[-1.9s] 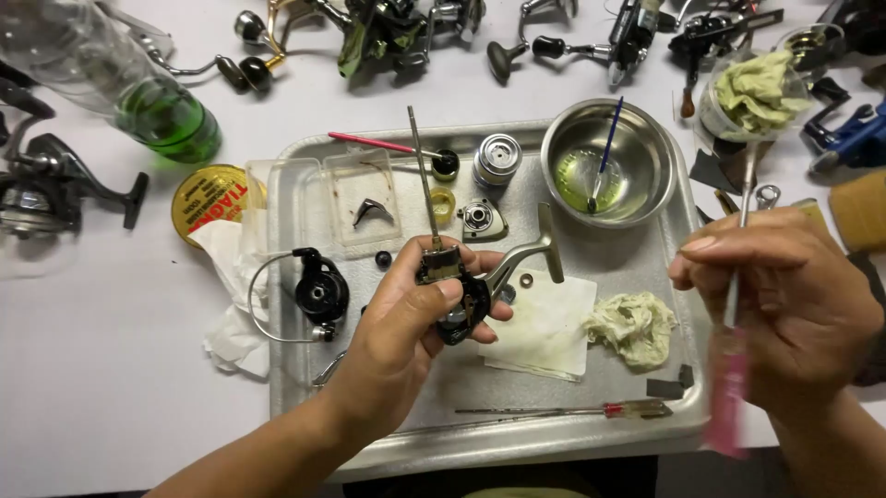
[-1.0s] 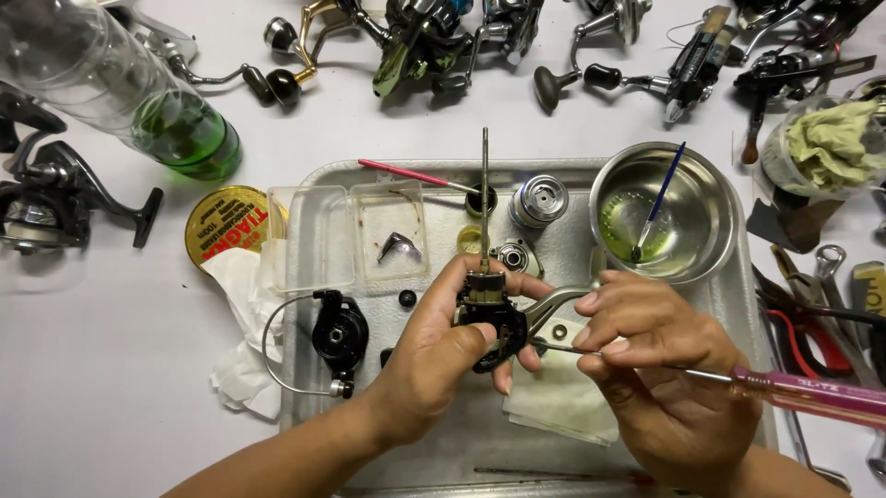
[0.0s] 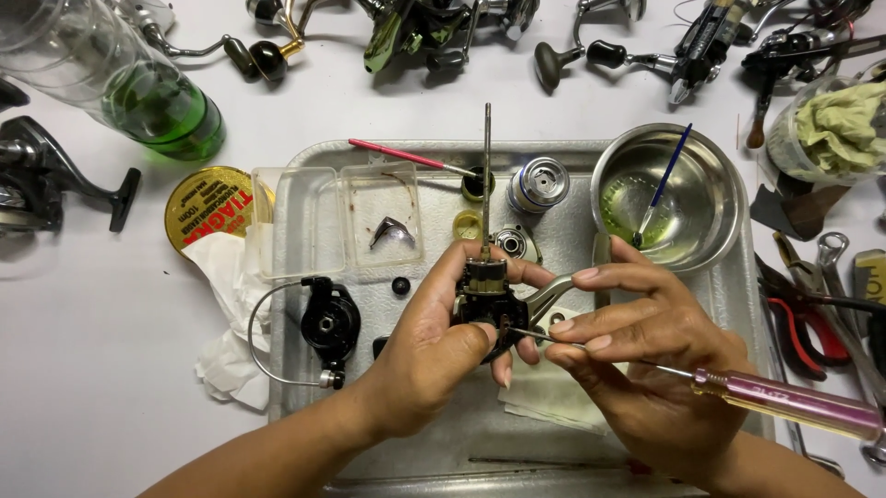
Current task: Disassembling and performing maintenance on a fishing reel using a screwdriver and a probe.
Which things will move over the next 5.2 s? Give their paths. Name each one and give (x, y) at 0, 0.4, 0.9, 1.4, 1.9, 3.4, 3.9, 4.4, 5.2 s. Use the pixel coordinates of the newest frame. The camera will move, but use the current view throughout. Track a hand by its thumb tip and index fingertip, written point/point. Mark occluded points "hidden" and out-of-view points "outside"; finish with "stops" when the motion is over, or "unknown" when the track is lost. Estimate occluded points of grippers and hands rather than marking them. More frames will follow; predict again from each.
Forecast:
pink-handled screwdriver: (696, 378) (693, 380) (688, 387) (680, 393) (670, 401) (665, 423) (669, 439) (683, 439) (684, 445)
left hand: (498, 323)/(518, 280) (505, 325)/(514, 278) (503, 332)/(513, 282) (501, 325)/(513, 286) (496, 323)/(511, 284) (496, 326)/(502, 284) stops
right hand: (556, 356)/(597, 353) (552, 357)/(592, 354) (547, 357)/(591, 363) (542, 364)/(584, 366) (535, 371)/(573, 369) (535, 366)/(567, 385) (530, 372)/(565, 390) (546, 376)/(590, 392) (543, 376)/(584, 398)

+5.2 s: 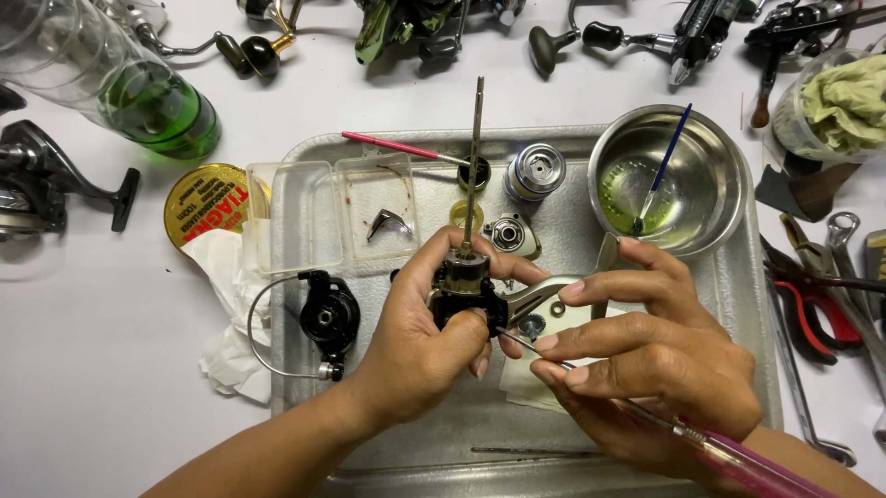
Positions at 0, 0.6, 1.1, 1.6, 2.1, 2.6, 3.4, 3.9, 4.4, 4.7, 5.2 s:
black fishing reel body with shaft and silver foot: (468, 292) (473, 291) (476, 292) (479, 297) (481, 298) (481, 304) (478, 302) (476, 300) stops
pink-handled screwdriver: (678, 429) (681, 419) (683, 415) (676, 392) (697, 386) (696, 388) (702, 385) (699, 390) (714, 386) (709, 372) (708, 377)
left hand: (486, 310)/(494, 273) (497, 310)/(505, 273) (499, 306)/(506, 272) (498, 316)/(502, 276) (504, 316)/(508, 277) (508, 323)/(513, 284) (502, 323)/(503, 280) (504, 319)/(502, 281) (505, 305)/(499, 273) (489, 309)/(501, 269) (508, 312)/(504, 269)
right hand: (537, 362)/(577, 384) (541, 362)/(582, 379) (541, 369)/(582, 378) (535, 357)/(584, 372) (554, 351)/(602, 362) (553, 350)/(601, 369) (562, 351)/(614, 363) (557, 348)/(605, 367) (568, 346)/(620, 360) (564, 344)/(617, 353) (563, 350)/(613, 358)

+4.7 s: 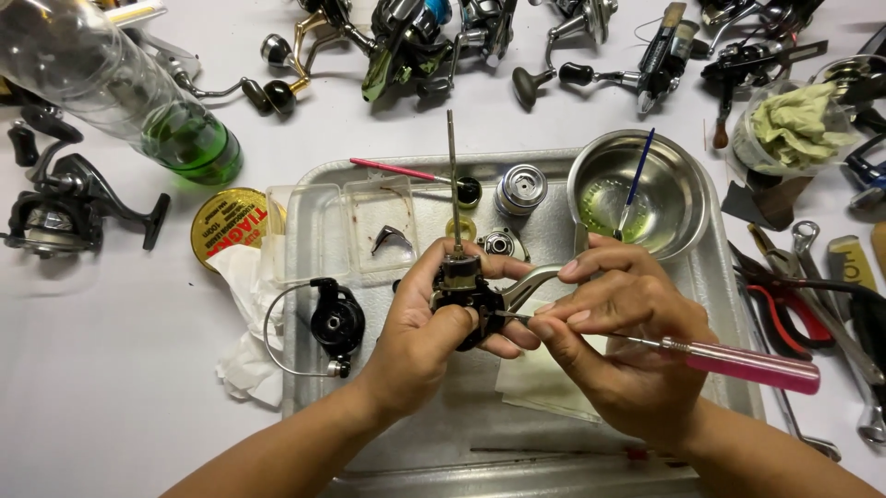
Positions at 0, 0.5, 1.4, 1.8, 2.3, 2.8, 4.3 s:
pink-handled screwdriver: (663, 344) (662, 349) (671, 347) (658, 346) (653, 349) (656, 354) (698, 342)
left hand: (478, 304)/(487, 268) (494, 307)/(490, 269) (482, 303)/(499, 271) (490, 307)/(497, 273) (490, 308)/(495, 272) (495, 312)/(495, 276) (482, 288)/(494, 271)
right hand: (542, 329)/(586, 333) (541, 334)/(584, 338) (554, 329)/(594, 340) (541, 334)/(583, 338) (533, 334)/(580, 341) (535, 333)/(583, 350) (567, 321)/(612, 328)

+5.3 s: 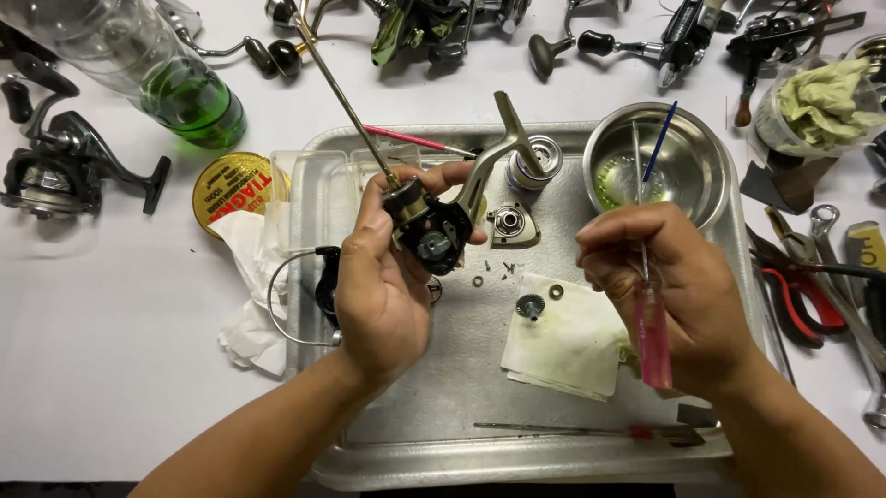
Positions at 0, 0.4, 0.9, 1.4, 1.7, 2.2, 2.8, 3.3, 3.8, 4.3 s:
black fishing reel body with shaft and silver foot: (429, 224) (417, 199) (403, 204) (393, 209) (369, 200) (351, 209) (360, 217) (373, 224) (381, 224) (389, 223)
pink-handled screwdriver: (648, 284) (568, 319) (555, 361) (541, 365) (540, 365) (548, 368) stops
tiny metal screw: hidden hidden hidden hidden hidden hidden hidden (465, 277) (548, 276) (571, 327)
left hand: (385, 221)/(431, 191) (377, 198)/(416, 144) (362, 211)/(407, 147) (344, 214)/(392, 148) (316, 205)/(354, 137) (300, 218)/(332, 147) (309, 223)/(353, 154) (322, 219)/(375, 154) (335, 221)/(387, 166) (347, 221)/(390, 167)
right hand: (591, 264)/(590, 241) (560, 322)/(517, 279) (581, 393)/(554, 345) (552, 375)/(555, 361) (556, 377)/(557, 360) (503, 259)/(513, 257) (462, 236)/(480, 251) (469, 276)/(475, 267) (563, 273)/(555, 269) (580, 326)/(583, 325)

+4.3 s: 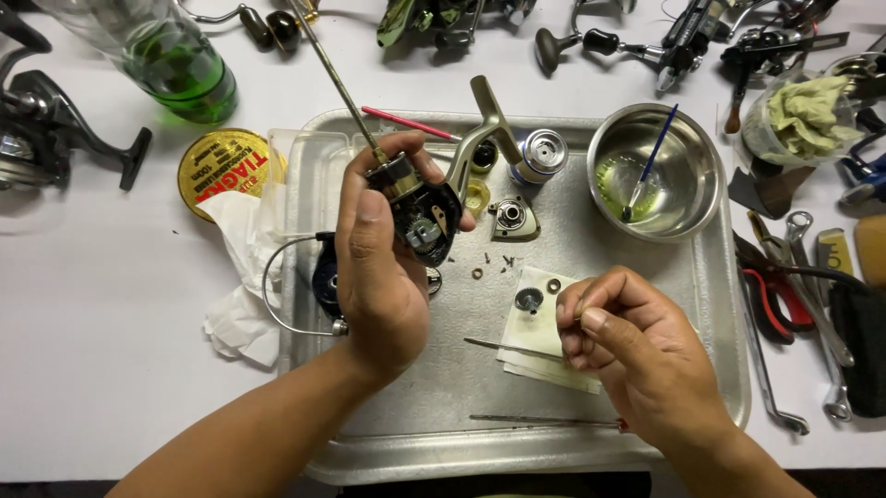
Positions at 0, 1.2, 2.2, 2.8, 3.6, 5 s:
black fishing reel body with shaft and silver foot: (417, 205) (415, 211) (410, 210) (413, 213) (411, 214) (468, 232)
tiny metal screw: (579, 317) (530, 283) hidden hidden hidden (557, 249)
left hand: (377, 199)/(417, 147) (375, 202)/(416, 150) (364, 203)/(413, 148) (368, 203)/(416, 151) (368, 205)/(416, 150) (443, 211)/(493, 179)
right hand: (588, 316)/(591, 316) (534, 284)/(533, 283) (456, 241)/(470, 259) (470, 242)/(480, 242) (430, 231)/(431, 225) (571, 255)/(568, 254)

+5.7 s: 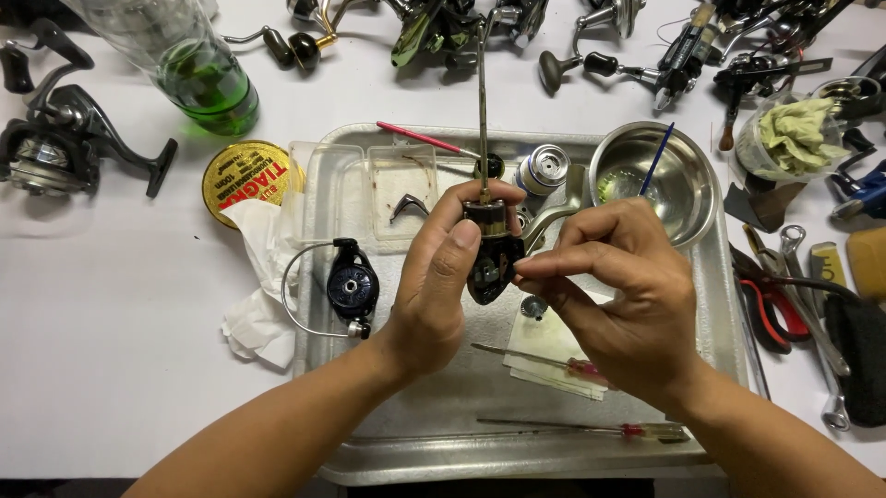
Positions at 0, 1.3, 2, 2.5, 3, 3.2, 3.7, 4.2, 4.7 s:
pink-handled screwdriver: (561, 364) (561, 364) (561, 364) (561, 364) (561, 364) (561, 364) (566, 365) (563, 370) (685, 358)
left hand: (472, 228)/(521, 203) (480, 236)/(525, 203) (497, 252)/(535, 213) (498, 249)/(534, 208) (474, 223)/(519, 198) (473, 221)/(519, 197) (467, 210)/(511, 189) (468, 217)/(510, 191) (469, 221)/(511, 195)
right hand: (522, 274)/(527, 263) (513, 278)/(522, 249) (515, 275)/(529, 262) (508, 273)/(531, 260) (511, 275)/(529, 252) (515, 277)/(533, 251) (604, 383)/(615, 366) (581, 378)/(589, 369) (704, 380)/(705, 343)

